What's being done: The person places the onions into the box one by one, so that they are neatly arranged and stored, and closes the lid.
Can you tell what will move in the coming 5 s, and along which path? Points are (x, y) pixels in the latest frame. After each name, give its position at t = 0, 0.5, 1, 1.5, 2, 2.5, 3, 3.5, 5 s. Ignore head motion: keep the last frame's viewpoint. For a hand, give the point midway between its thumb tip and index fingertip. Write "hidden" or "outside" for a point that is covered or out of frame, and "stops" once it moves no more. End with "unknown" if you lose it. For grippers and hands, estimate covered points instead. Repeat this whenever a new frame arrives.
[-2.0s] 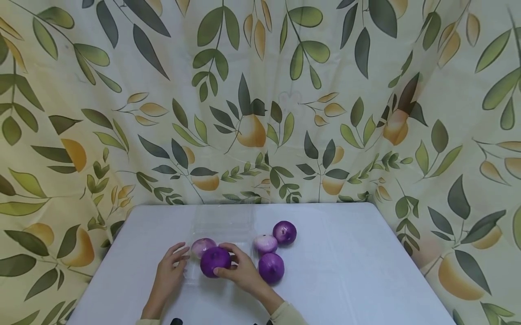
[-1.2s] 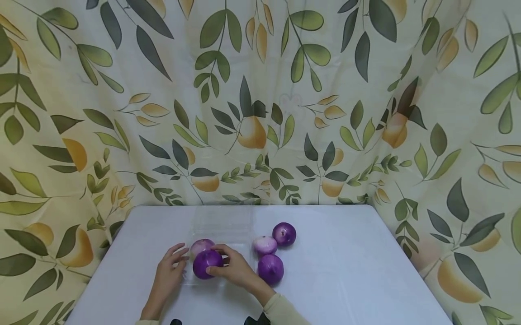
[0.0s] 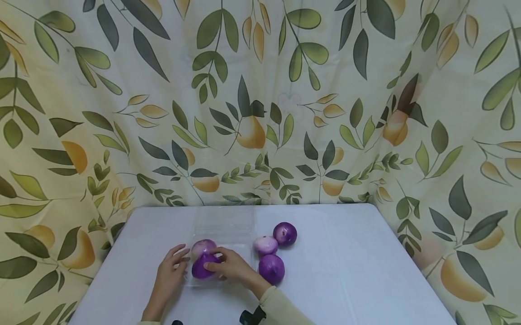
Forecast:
right hand: (217, 259) (216, 261) (217, 261) (216, 262) (217, 260) (221, 255) (223, 249) (240, 242) (280, 234)

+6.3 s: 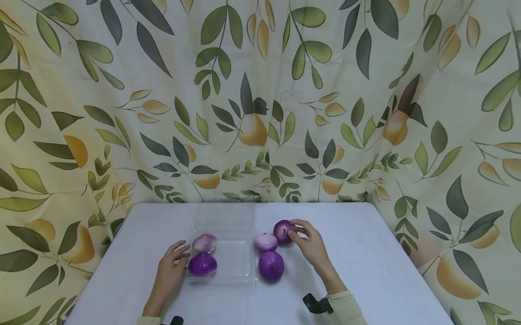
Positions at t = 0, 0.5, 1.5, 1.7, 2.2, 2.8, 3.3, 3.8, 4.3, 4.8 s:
dark purple onion with pale root patch: (284, 232) (284, 232) (284, 232) (284, 232) (284, 232) (286, 232) (290, 233) (294, 231) (296, 228) (295, 222)
right hand: (299, 226) (303, 225) (300, 225) (299, 224) (299, 223) (296, 226) (298, 226) (304, 225) (307, 222) (306, 216)

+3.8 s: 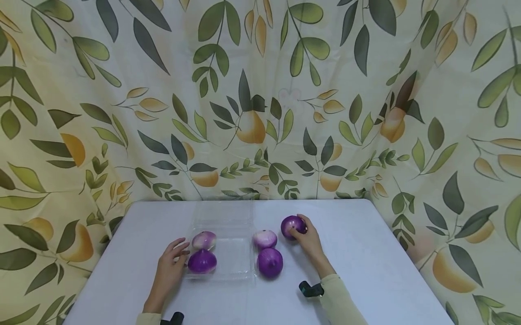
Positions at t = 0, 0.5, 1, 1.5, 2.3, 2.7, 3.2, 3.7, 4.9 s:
dark purple onion with pale root patch: (293, 228) (295, 225) (294, 219) (290, 219) (284, 220) (278, 222) (270, 228) (257, 236) (243, 246)
right hand: (303, 222) (306, 219) (304, 213) (301, 212) (294, 215) (288, 216) (279, 221) (266, 230) (252, 240)

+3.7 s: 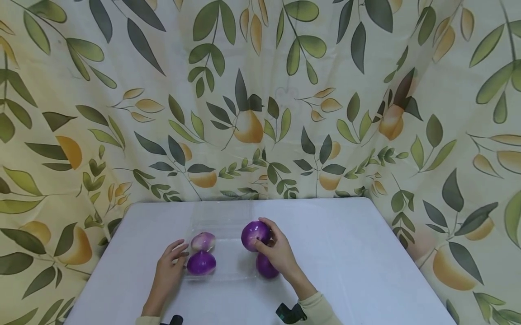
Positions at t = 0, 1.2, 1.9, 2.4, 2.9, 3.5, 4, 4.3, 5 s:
dark purple onion with pale root patch: (256, 237) (241, 247) (238, 250) (233, 252) (231, 254) (230, 258) (230, 259) stops
right hand: (265, 230) (250, 240) (246, 243) (240, 245) (237, 248) (235, 252) (235, 253) (234, 255) (233, 259)

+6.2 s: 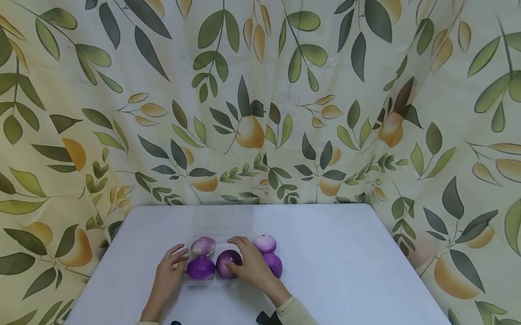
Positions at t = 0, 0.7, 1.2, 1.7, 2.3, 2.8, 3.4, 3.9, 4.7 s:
right hand: (238, 251) (246, 244) (257, 245) (267, 246) (272, 251) (276, 251) (280, 253) (282, 253) (279, 258)

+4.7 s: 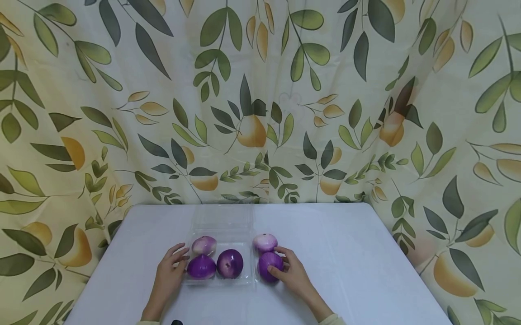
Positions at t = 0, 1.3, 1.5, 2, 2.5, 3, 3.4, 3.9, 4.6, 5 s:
round bright purple onion: (270, 266) (274, 268) (276, 267) (284, 260) (285, 253) (282, 247) (276, 246) (268, 248) (255, 248) (250, 250)
right hand: (280, 258) (283, 263) (285, 261) (294, 254) (295, 247) (292, 242) (287, 240) (278, 241) (266, 243) (260, 244)

